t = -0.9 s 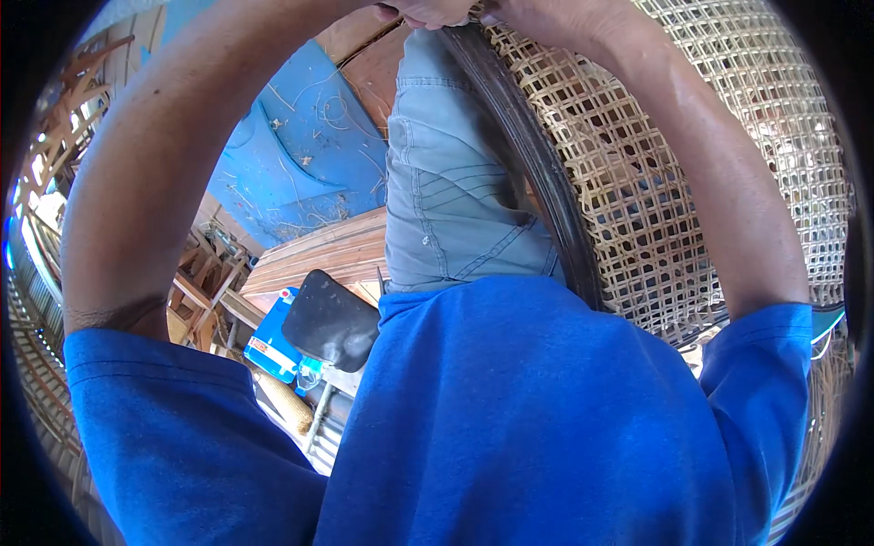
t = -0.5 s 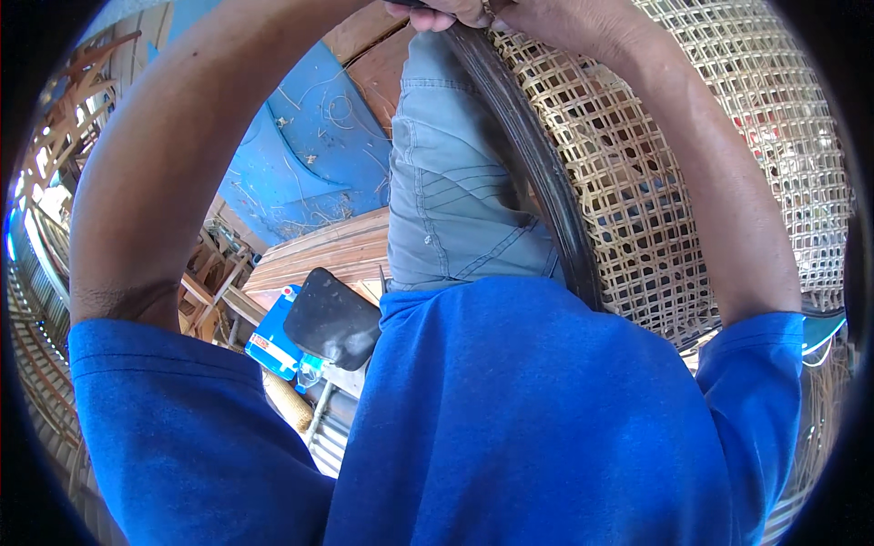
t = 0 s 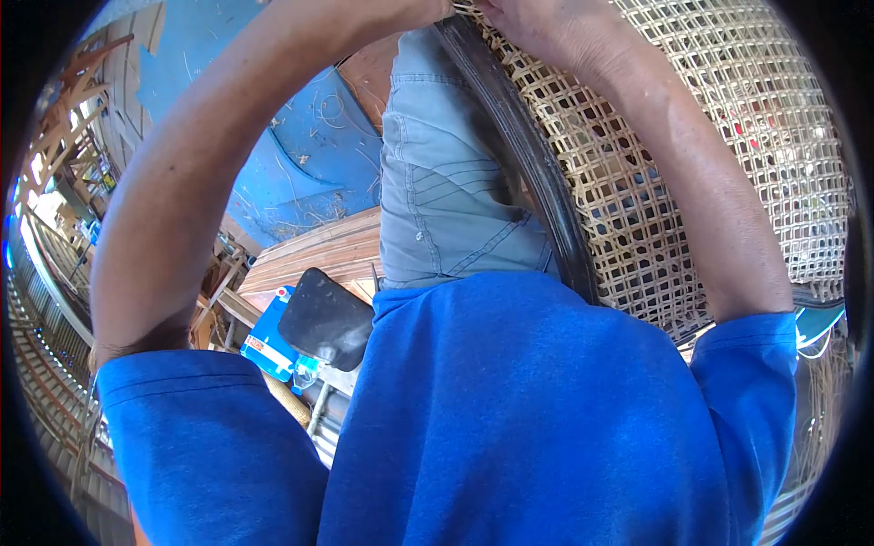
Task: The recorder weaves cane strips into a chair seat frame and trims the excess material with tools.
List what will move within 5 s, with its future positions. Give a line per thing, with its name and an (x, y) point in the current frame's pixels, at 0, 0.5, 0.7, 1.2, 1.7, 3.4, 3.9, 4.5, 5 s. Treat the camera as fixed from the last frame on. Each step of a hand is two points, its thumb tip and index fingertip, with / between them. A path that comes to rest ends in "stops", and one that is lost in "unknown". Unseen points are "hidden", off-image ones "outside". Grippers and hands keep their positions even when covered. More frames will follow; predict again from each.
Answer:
shears with black looped handle: hidden hidden hidden hidden hidden hidden (664, 416) (657, 160) (583, 79)
small pointed metal blade tool: hidden outside (434, 0) (435, 9) hidden hidden (384, 2) (385, 12) (391, 5)
left hand: outside (447, 1)/(416, 4) (447, 6)/(429, 21) (443, 18)/(433, 25) (398, 24)/(397, 36) (390, 14)/(396, 30) outside/(427, 11) outside/(420, 20) outside/(425, 7)
right hand: outside outside outside/(634, 13) outside/(646, 2) (825, 338)/(833, 311) (631, 318)/(637, 313) (656, 414)/(658, 397) (629, 77)/(629, 163) (483, 1)/(541, 74)

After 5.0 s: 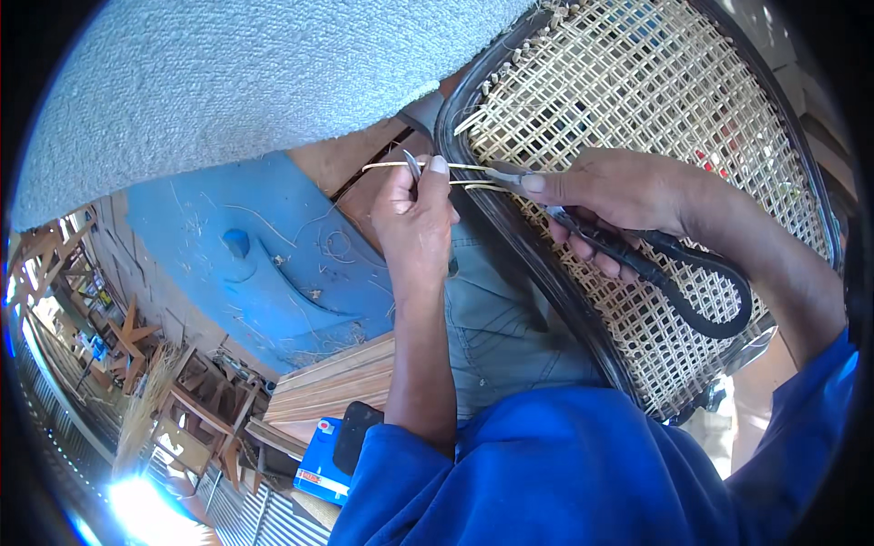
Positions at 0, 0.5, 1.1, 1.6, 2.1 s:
small pointed metal blade tool: (412, 167) (413, 169) (397, 184) (414, 183) (406, 189)
thin cane strip end: (391, 164) (392, 167) (404, 154) (428, 141) (412, 146)
right hand: (521, 181)/(573, 241) (496, 176)/(555, 235) (533, 198)/(584, 254) (509, 197)/(572, 253) (520, 187)/(595, 250)

